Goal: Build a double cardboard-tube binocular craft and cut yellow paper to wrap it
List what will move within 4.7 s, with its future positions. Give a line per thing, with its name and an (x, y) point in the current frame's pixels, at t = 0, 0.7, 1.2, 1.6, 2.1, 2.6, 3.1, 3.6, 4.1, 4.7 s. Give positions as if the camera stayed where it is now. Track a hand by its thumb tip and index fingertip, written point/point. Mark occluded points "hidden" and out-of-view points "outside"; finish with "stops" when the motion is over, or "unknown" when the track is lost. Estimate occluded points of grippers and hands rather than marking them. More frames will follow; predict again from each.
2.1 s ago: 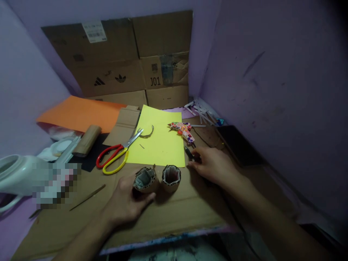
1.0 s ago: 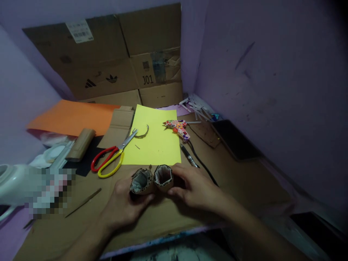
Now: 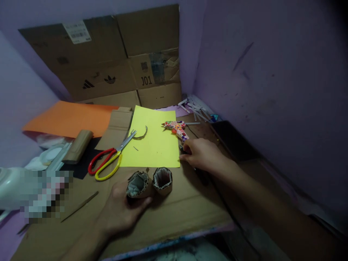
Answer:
cardboard tube with grey lining: (139, 186) (137, 186) (136, 187) (136, 186) (137, 186) (137, 186) (136, 185) (136, 179) (130, 169) (144, 153)
black pen: (195, 168) (186, 187) (235, 163) (207, 150) (196, 161) (191, 156) (189, 156) (199, 155) (181, 133) (167, 142)
left hand: (149, 193)/(148, 188) (151, 193)/(150, 186) (151, 193)/(147, 191) (150, 194)/(149, 188) (151, 192)/(151, 186) (152, 194)/(153, 185) (151, 192)/(152, 184) (148, 189)/(147, 176) (127, 180)/(140, 154) (146, 160)/(155, 149)
right hand: (184, 156)/(184, 153) (174, 189)/(165, 170) (206, 148)/(189, 133) (180, 157)/(168, 161) (164, 175)/(157, 175) (160, 172)/(156, 178) (160, 170)/(155, 175) (168, 163)/(164, 171) (154, 133)/(152, 128) (145, 148)/(149, 132)

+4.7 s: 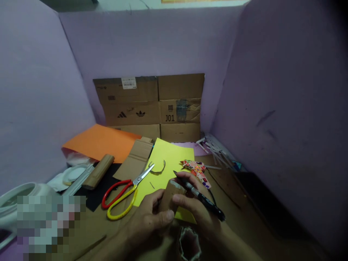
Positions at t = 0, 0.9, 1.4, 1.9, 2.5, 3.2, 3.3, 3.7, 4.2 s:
cardboard tube with grey lining: (171, 201) (164, 202) (164, 202) (164, 202) (163, 201) (155, 198) (155, 197) (151, 196) (151, 193)
black pen: (198, 196) (214, 211) (214, 212) (213, 213) (215, 213) (222, 187) (225, 186) (222, 183) (217, 180)
left hand: (175, 214)/(180, 197) (172, 213)/(172, 197) (172, 213)/(171, 195) (171, 212)/(170, 195) (170, 210)/(169, 195) (162, 201)/(162, 190) (160, 199)/(160, 189) (156, 197)/(158, 184) (151, 200)/(156, 177)
right hand: (173, 196)/(175, 176) (185, 197)/(185, 204) (184, 198)/(184, 203) (185, 199)/(184, 205) (185, 198)/(185, 205) (209, 178)/(201, 167) (217, 180)/(206, 168) (223, 184)/(203, 170) (148, 207)/(145, 194)

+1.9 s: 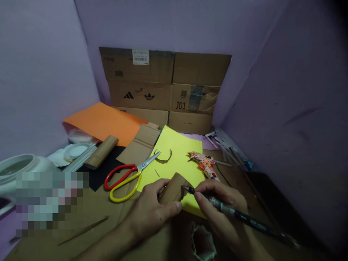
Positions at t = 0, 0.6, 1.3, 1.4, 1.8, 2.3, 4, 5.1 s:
cardboard tube with grey lining: (172, 192) (172, 191) (164, 187) (164, 186) (161, 185) (162, 182) (204, 170) (202, 190)
black pen: (233, 212) (234, 212) (236, 184) (238, 183) (238, 182) stops
red and yellow scissors: (135, 171) (135, 171) (135, 171) (135, 171) (135, 171) (135, 171) (143, 178) hidden
left hand: (182, 204)/(179, 186) (180, 202)/(177, 186) (173, 191)/(170, 179) (171, 189)/(169, 178) (168, 186)/(167, 173) (164, 189)/(166, 165) (152, 184)/(159, 173) unknown
right hand: (197, 192)/(196, 198) (198, 191)/(197, 198) (221, 173)/(213, 161) (229, 176)/(217, 162) (232, 181)/(212, 164) (163, 198)/(155, 182) (204, 166)/(192, 166) (203, 192)/(192, 186)

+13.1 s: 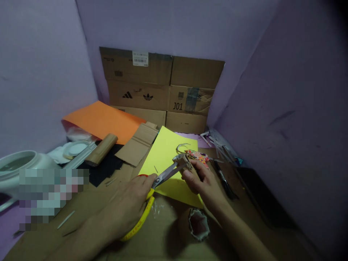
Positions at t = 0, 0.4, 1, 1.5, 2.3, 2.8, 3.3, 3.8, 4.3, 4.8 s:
cardboard tube with grey lining: (186, 166) (183, 169) (183, 170) (183, 170) (192, 182) (190, 180) (192, 177) (193, 175) (195, 173) (196, 173)
left hand: (148, 192)/(158, 185) (142, 191)/(151, 186) (140, 188)/(149, 185) (139, 191)/(144, 192) (143, 193)/(148, 195) (138, 193)/(146, 193) (144, 198)/(149, 198) (142, 199)/(150, 192) (142, 200)/(154, 190) (142, 198)/(157, 183)
right hand: (183, 171)/(183, 165) (180, 175)/(181, 168) (180, 177)/(181, 169) (181, 177)/(181, 169) (192, 171)/(183, 177) (188, 173)/(183, 175) (189, 171)/(185, 172) (188, 169)/(185, 167) (191, 166)/(188, 163) (198, 159)/(188, 167)

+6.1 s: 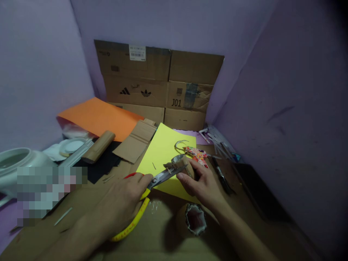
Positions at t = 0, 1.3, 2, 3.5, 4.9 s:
red and yellow scissors: (149, 186) (149, 188) (150, 191) (150, 189) (154, 181)
left hand: (142, 193)/(152, 188) (139, 195)/(150, 191) (140, 195)/(149, 194) (144, 192)/(149, 192) (153, 183)/(154, 188)
right hand: (176, 173)/(176, 162) (175, 175)/(174, 162) (176, 186)/(175, 175) (180, 186)/(180, 179) (182, 175)/(182, 167)

